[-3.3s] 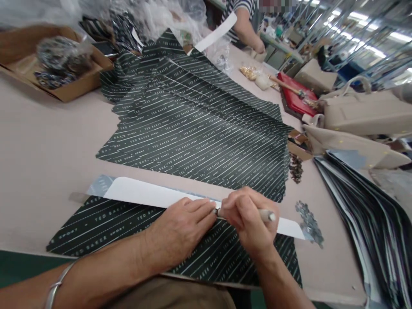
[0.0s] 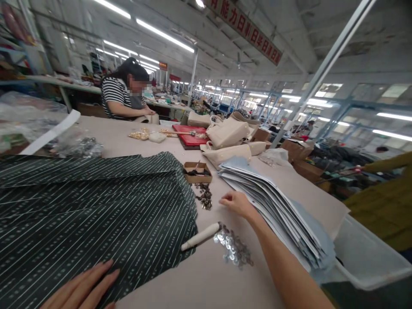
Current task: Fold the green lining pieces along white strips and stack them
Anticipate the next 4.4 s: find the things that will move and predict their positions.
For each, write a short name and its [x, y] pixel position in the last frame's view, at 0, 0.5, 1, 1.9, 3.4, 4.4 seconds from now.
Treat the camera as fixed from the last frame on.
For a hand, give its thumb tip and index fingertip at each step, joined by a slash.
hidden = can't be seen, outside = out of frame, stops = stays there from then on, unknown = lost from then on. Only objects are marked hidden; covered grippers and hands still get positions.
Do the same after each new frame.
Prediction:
green lining piece with white strip: [97, 236] [97, 236] [75, 259] outside outside outside
right hand: [223, 199]/[224, 199] [207, 210]/[207, 211] [225, 209]/[226, 208] outside outside outside

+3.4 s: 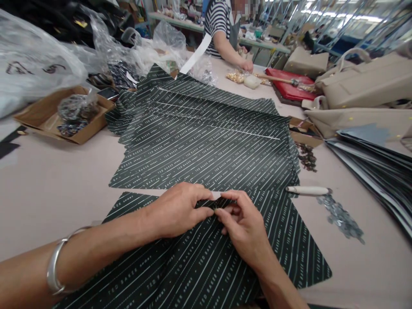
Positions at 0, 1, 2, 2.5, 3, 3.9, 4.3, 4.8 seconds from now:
green lining piece with white strip: [200, 249] [216, 246] hidden hidden hidden [198, 253] [198, 256] [195, 253]
white-wrapped hand tool with metal tip: [309, 191] [309, 191] [309, 191] [309, 191] [309, 191] [309, 191] [309, 191] [364, 184]
small dark metal snap: [216, 211] [241, 216] hidden hidden hidden hidden hidden hidden
small silver washer: hidden hidden hidden [334, 215] [337, 211] [232, 217] stops
left hand: [212, 210]/[215, 210] [235, 222]/[238, 216] unknown
right hand: [220, 209]/[218, 197] [251, 224]/[241, 220] [361, 227]/[347, 220] [338, 222]/[329, 224] [346, 211]/[334, 220] [241, 227]/[231, 220] [296, 190]/[292, 178] [352, 186]/[357, 179]

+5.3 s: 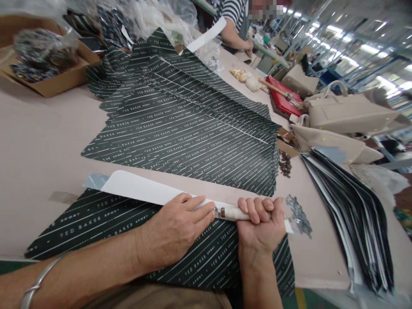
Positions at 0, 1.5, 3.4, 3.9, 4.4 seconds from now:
green lining piece with white strip: [174, 236] [169, 231] outside outside [384, 216]
white-wrapped hand tool with metal tip: [248, 215] [199, 186] [267, 213] stops
right hand: [282, 193]/[269, 213] [176, 176]/[192, 200] outside [411, 192]/outside [295, 177]/[294, 177]

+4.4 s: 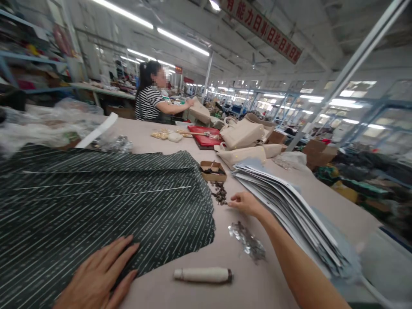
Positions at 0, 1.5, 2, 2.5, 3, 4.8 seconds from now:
green lining piece with white strip: [109, 227] outside hidden hidden hidden outside
left hand: [132, 272]/[140, 248] outside unknown
right hand: [232, 203]/[233, 201] outside outside outside outside outside

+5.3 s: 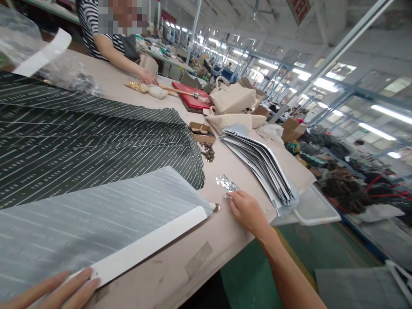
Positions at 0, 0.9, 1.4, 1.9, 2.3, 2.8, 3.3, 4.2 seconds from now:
green lining piece with white strip: [28, 252] [54, 253] [48, 256] [45, 255] outside [14, 269] [38, 258] [39, 251]
white-wrapped hand tool with metal tip: [214, 207] [214, 207] [214, 207] hidden hidden hidden [173, 235] [109, 259]
small silver washer: [227, 195] [123, 255] [92, 277] [89, 279] [89, 281] [90, 280] [84, 287] [83, 288]
right hand: [232, 199]/[227, 196] [129, 249]/[133, 260] [101, 272]/[107, 279] [99, 265]/[98, 274] [191, 195]/[185, 191] [217, 210]/[211, 197] [167, 237]/[172, 219] [118, 230]/[86, 267]

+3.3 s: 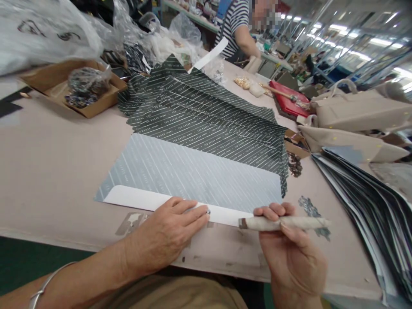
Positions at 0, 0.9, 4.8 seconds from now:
green lining piece with white strip: [193, 180] [184, 172] outside
white-wrapped hand tool with metal tip: [283, 223] [246, 209] [296, 196]
right hand: [286, 222]/[291, 210] [276, 195]/[255, 206] outside

